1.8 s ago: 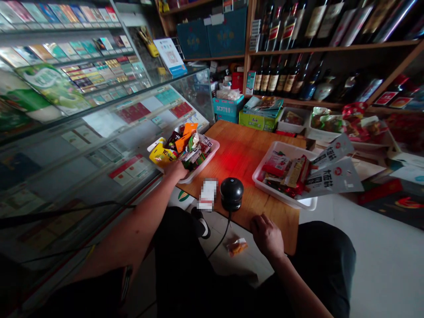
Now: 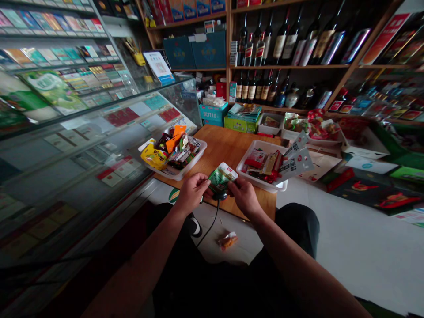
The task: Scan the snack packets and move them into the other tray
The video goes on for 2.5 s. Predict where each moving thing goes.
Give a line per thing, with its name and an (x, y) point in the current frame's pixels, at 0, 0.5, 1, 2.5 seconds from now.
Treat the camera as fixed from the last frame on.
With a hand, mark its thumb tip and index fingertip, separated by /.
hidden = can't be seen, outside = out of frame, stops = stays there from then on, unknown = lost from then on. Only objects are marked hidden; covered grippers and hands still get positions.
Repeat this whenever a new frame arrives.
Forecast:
small green snack packet: (222, 178) (219, 153) (219, 157) (260, 153)
left hand: (212, 181)/(210, 181) (209, 157)/(209, 158) (210, 159)/(211, 160) (216, 161)/(216, 160)
right hand: (229, 182)/(227, 186) (225, 157)/(224, 162) (225, 160)/(224, 164) (261, 155)/(263, 155)

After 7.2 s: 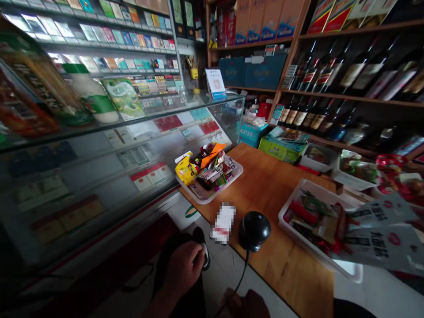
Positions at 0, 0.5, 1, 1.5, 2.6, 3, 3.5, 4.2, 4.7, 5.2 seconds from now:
orange sausage snack packet: hidden hidden (246, 272) (254, 245) (261, 251) (271, 219) (268, 188) (262, 189) (258, 192) (276, 184)
left hand: (201, 251)/(202, 254) outside/(244, 304) (231, 263)/(237, 272) (237, 235)/(242, 241) (255, 247)/(250, 242) (266, 240)/(258, 237) (263, 212)/(258, 209) (254, 203)/(252, 206) (248, 203)/(248, 205) (265, 197)/(264, 200)
right hand: (234, 303)/(237, 296) outside (280, 280)/(277, 273) (289, 260)/(279, 266) (287, 274)/(284, 268) (280, 254)/(273, 253) (274, 214)/(275, 218) (270, 207)/(268, 210) (267, 208)/(262, 208) (283, 204)/(281, 210)

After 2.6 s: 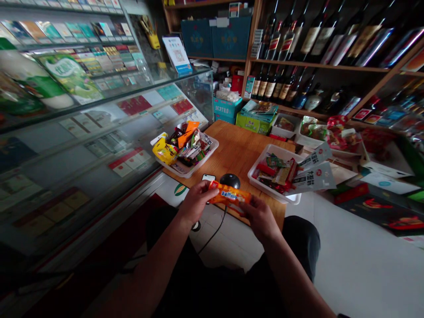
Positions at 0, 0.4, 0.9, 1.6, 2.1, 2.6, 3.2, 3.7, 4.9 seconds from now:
orange sausage snack packet: (229, 196) (234, 173) (233, 152) (232, 157) (230, 161) (241, 151) (278, 157) hidden (265, 157)
left hand: (219, 190)/(217, 189) (225, 183)/(222, 184) (226, 168)/(225, 168) (225, 167)/(224, 170) (222, 168)/(222, 170) (231, 160)/(232, 162) (267, 152)/(269, 149) (236, 158)/(233, 156) (199, 202)/(196, 196)
right hand: (241, 201)/(242, 201) (235, 189)/(233, 192) (234, 168)/(237, 172) (238, 168)/(237, 171) (236, 170)/(233, 170) (246, 162)/(245, 167) (280, 159)/(278, 161) (275, 177)/(272, 176) (272, 202)/(273, 199)

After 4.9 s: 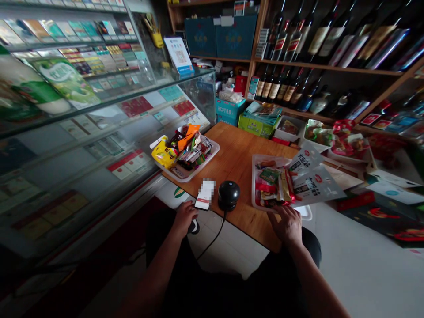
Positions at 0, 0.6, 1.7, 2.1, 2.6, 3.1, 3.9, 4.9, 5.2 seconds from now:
blue and white stick packet: hidden hidden hidden (183, 153) (211, 174) (221, 189) (224, 188) (228, 186) (227, 186)
right hand: (272, 212)/(274, 209) (272, 213)/(274, 210) (270, 209)/(272, 209) (270, 209)/(272, 208) (248, 191)/(248, 186) (234, 194)/(234, 195) (246, 187)/(245, 198) (241, 193)/(242, 186) (242, 189)/(241, 185)

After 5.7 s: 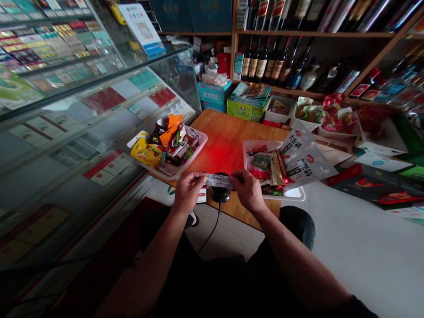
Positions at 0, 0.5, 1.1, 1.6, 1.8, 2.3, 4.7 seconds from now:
blue and white stick packet: (218, 180) (213, 164) (209, 160) (209, 160) (210, 157) (216, 152) (287, 193)
left hand: (207, 177)/(205, 176) (204, 164)/(202, 158) (201, 159)/(201, 158) (200, 159)/(201, 158) (200, 156)/(201, 153) (205, 150)/(205, 143) (187, 229)/(189, 225)
right hand: (232, 178)/(232, 177) (229, 166)/(230, 162) (226, 161)/(224, 159) (226, 161)/(223, 160) (226, 158)/(224, 156) (228, 150)/(228, 151) unknown

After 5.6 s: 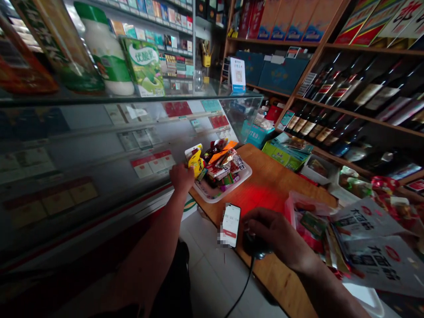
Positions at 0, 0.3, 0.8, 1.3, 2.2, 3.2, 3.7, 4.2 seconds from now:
yellow snack pouch: (195, 162) (192, 154) (227, 170) (256, 177) (271, 187) (274, 193) (283, 192) (300, 200)
left hand: (192, 166)/(187, 167) (185, 159)/(185, 161) (217, 171)/(218, 167) (252, 196)/(249, 196) (257, 200)/(255, 204) (257, 203)/(261, 203) (267, 205)/(268, 203) (276, 206)/(277, 204)
right hand: (246, 221)/(244, 224) (231, 210)/(229, 212) (252, 186)/(253, 184) (268, 195)/(268, 198) (280, 208)/(276, 210) (281, 213)/(278, 214) (291, 213)/(289, 215) (312, 209)/(311, 212)

